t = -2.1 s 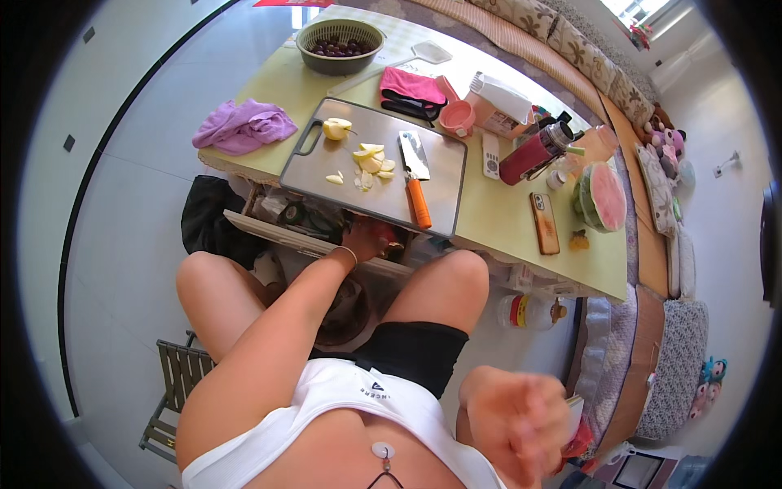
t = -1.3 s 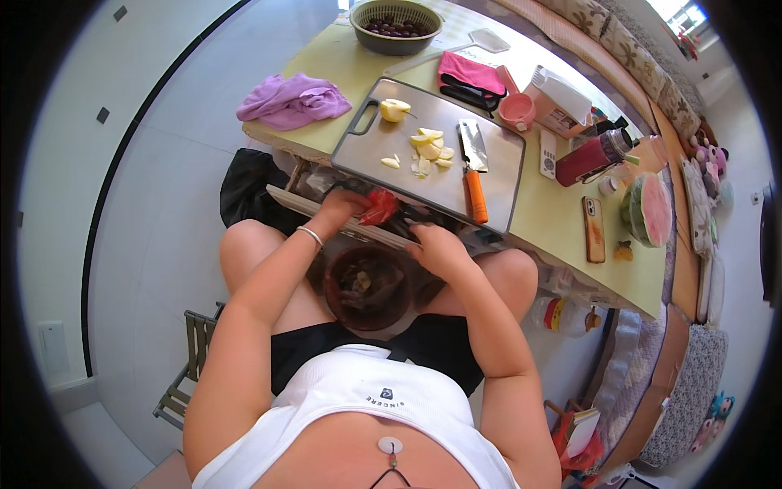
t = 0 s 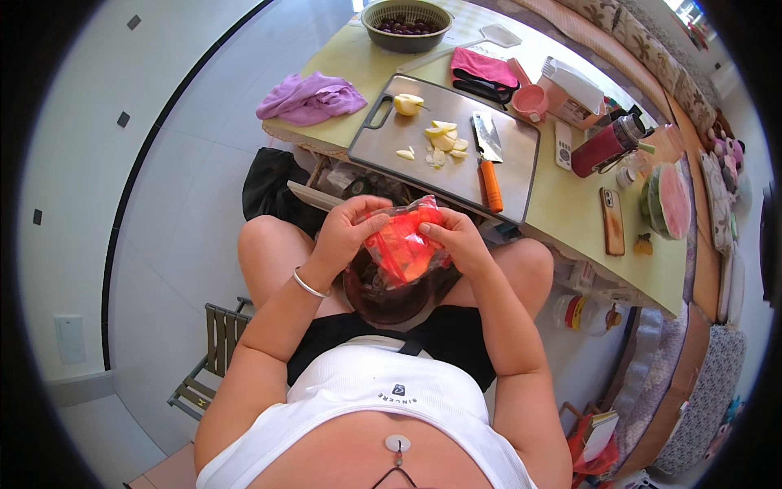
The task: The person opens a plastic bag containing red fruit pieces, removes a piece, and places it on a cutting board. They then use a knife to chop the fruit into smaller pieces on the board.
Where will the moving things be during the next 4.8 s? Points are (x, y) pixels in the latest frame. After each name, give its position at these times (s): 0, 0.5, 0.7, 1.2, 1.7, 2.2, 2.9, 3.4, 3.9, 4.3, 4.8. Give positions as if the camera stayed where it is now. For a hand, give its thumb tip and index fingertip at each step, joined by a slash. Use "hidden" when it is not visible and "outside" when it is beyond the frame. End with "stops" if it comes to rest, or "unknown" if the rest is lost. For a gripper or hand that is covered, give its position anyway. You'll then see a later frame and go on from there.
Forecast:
clear plastic bag with red and orange contents: (404, 243) (411, 246) (413, 238) (422, 203) (397, 217) (401, 225) (394, 209) (395, 208) (398, 222) (387, 221) (392, 225)
left hand: (387, 221)/(390, 214) (392, 221)/(397, 214) (398, 222)/(394, 205) (401, 233)/(373, 188) (388, 233)/(391, 201) (387, 239)/(393, 207) (383, 229)/(385, 202) (384, 226)/(385, 201) (387, 234)/(389, 220) (385, 235)/(388, 219) (382, 240)/(385, 217)
right hand: (421, 227)/(414, 220) (424, 220)/(416, 217) (428, 211)/(421, 212) (445, 205)/(442, 191) (431, 221)/(436, 196) (442, 219)/(443, 204) (419, 235)/(420, 233) (437, 218)/(439, 223) (467, 211)/(465, 206) (429, 232)/(426, 221) (442, 225)/(437, 213)

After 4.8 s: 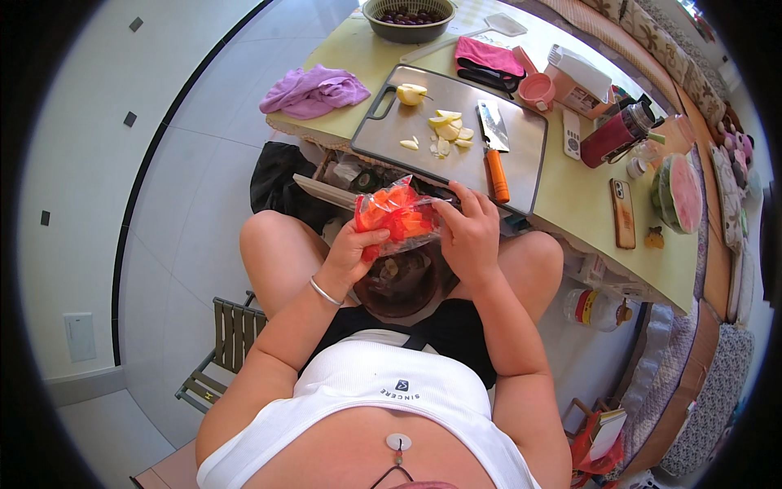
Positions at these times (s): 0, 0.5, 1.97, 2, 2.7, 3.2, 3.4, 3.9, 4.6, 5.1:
clear plastic bag with red and orange contents: (396, 216) (393, 213) (395, 209) (395, 209) (400, 204) (400, 201) (400, 201) (403, 201) (382, 181) (372, 131)
left hand: (386, 232)/(389, 208) (388, 234)/(389, 205) (389, 223)/(382, 202) (389, 223)/(382, 203) (399, 222)/(391, 196) (404, 225)/(394, 191) (405, 226)/(395, 190) (387, 200)/(389, 190) (364, 186)/(365, 173) (359, 146)/(352, 143)
right hand: (447, 216)/(441, 204) (432, 219)/(438, 211) (433, 220)/(431, 222) (433, 221)/(432, 223) (441, 215)/(432, 206) (433, 215)/(430, 206) (432, 217)/(430, 208) (444, 211)/(445, 203) (471, 200)/(469, 196) (466, 193)/(462, 189)

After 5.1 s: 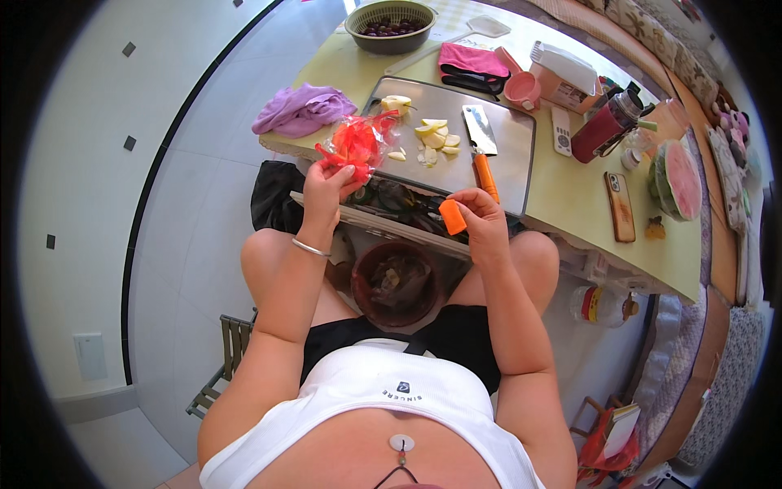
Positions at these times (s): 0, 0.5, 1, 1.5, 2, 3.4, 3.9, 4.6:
orange rubber finger cot: (452, 216) (440, 218) (411, 222) (394, 212) (402, 218) (422, 227) (415, 230) (422, 221)
left hand: (349, 160)/(343, 157) (347, 159)/(334, 153) (402, 224)/(402, 211) (391, 210)/(391, 211) (394, 216)/(398, 216) (419, 234)/(420, 234) (412, 236)/(410, 236) (420, 228)/(420, 228)
right hand: (456, 200)/(452, 195) (444, 203)/(442, 198) (419, 218)/(419, 216) (423, 206)/(424, 206) (405, 220)/(405, 218) (426, 224)/(429, 222) (417, 231)/(421, 228) (430, 221)/(427, 213)

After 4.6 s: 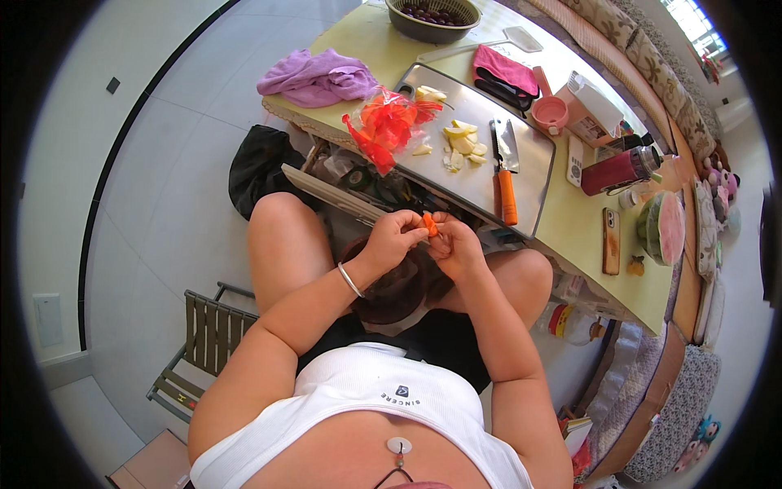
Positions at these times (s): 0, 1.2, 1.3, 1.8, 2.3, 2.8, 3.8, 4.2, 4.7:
orange rubber finger cot: (429, 224) (429, 209) (429, 209) (430, 213) (431, 216) (432, 219) (442, 218) (429, 215) (414, 246)
left hand: (426, 230)/(425, 231) (415, 217)/(412, 218) (420, 222)/(417, 222) (421, 236)/(419, 236) (426, 241)/(424, 238) (423, 236)/(420, 231) (411, 226)/(418, 213) (406, 213)/(411, 210) (411, 241)/(417, 239)
right hand: (437, 225)/(435, 216) (431, 215)/(434, 196) (431, 214)/(436, 194) (418, 233)/(422, 226) (413, 231)/(414, 224) (426, 221)/(431, 204) (430, 206)/(417, 196) (419, 206)/(405, 202) (399, 240)/(406, 192)

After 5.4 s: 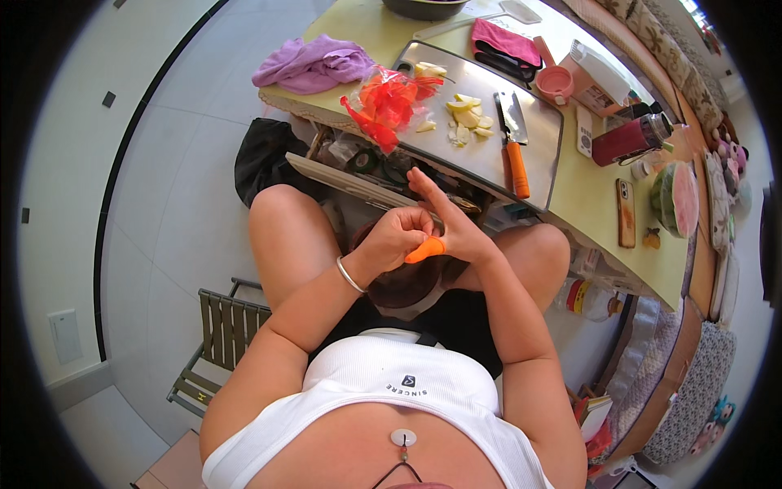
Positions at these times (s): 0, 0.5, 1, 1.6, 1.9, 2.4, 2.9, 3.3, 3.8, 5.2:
orange rubber finger cot: (425, 251) (425, 255) (421, 233) (434, 206) (430, 211) (432, 211) (435, 218) (423, 217) (426, 214) (425, 196)
left hand: (428, 240)/(426, 234) (419, 244)/(427, 239) (442, 236)/(445, 230) (429, 221)/(430, 216) (428, 225)/(426, 218) (424, 217)/(422, 212) (422, 223)/(418, 215) (427, 223)/(428, 222) (422, 216)/(418, 217) (428, 219)/(427, 217)
right hand: (412, 254)/(415, 171) (411, 258)/(414, 170) (411, 228)/(414, 173) (428, 200)/(436, 178) (428, 203)/(433, 177) (433, 206)/(438, 194) (433, 216)/(438, 203) (424, 219)/(426, 202) (424, 218)/(429, 207) (422, 203)/(429, 202)

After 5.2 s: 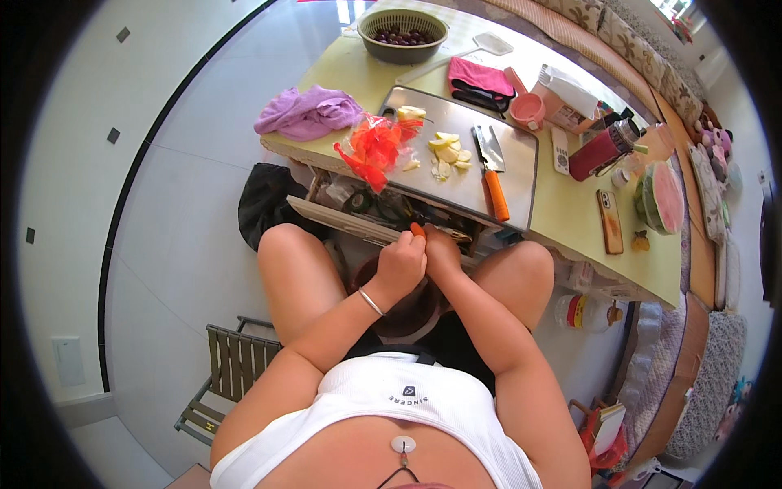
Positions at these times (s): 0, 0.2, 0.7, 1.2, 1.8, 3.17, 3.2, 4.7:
orange rubber finger cot: (417, 230) (422, 230) (422, 235) (442, 232) (438, 236) (483, 230) (476, 229) (414, 285)
left hand: (421, 250)/(419, 248) (425, 256)/(429, 247) (425, 249)/(427, 244) (413, 240)/(419, 240) (395, 226)/(402, 225) (412, 237)/(418, 237) (412, 237)/(417, 238) (419, 270)/(425, 269)
right hand: (415, 237)/(422, 236) (415, 234)/(421, 234) (409, 232)/(404, 218) (433, 222)/(432, 219) (427, 228)/(426, 232) (481, 218)/(448, 229) (472, 217)/(443, 226) (398, 287)/(403, 205)

